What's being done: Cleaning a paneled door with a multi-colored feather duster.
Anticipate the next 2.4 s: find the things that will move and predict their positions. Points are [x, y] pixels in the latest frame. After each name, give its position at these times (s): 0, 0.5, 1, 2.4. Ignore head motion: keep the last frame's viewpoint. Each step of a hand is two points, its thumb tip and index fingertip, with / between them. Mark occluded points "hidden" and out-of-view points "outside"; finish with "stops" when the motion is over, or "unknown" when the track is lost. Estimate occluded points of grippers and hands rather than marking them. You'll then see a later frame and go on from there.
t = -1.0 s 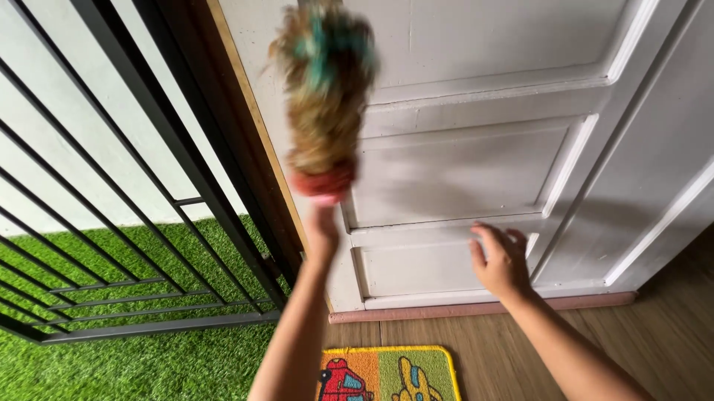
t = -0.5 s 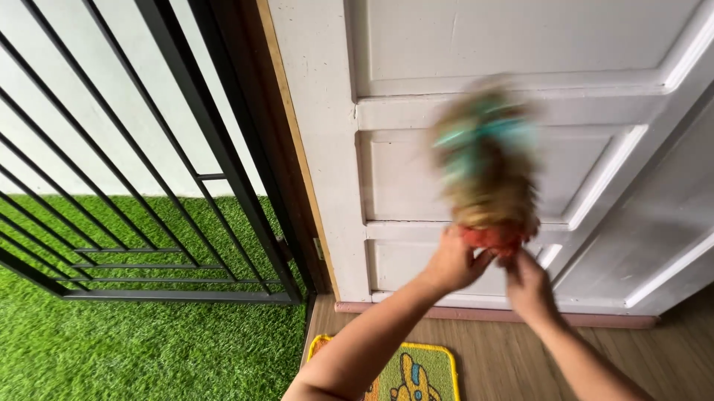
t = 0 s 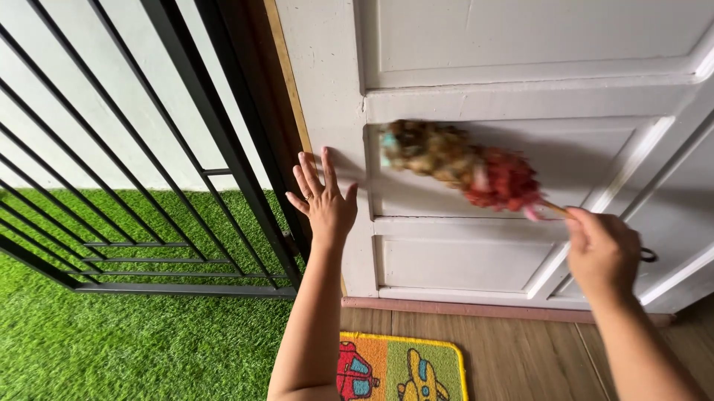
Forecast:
multi-colored feather duster: [480, 175] [449, 226] [462, 167] [450, 174]
left hand: [358, 186]/[322, 151] [348, 202]/[324, 152] [350, 199]/[324, 152] [395, 196]/[372, 157]
right hand: [571, 219]/[570, 215] [529, 244]/[524, 236] [568, 204]/[565, 206] [550, 225]/[546, 215]

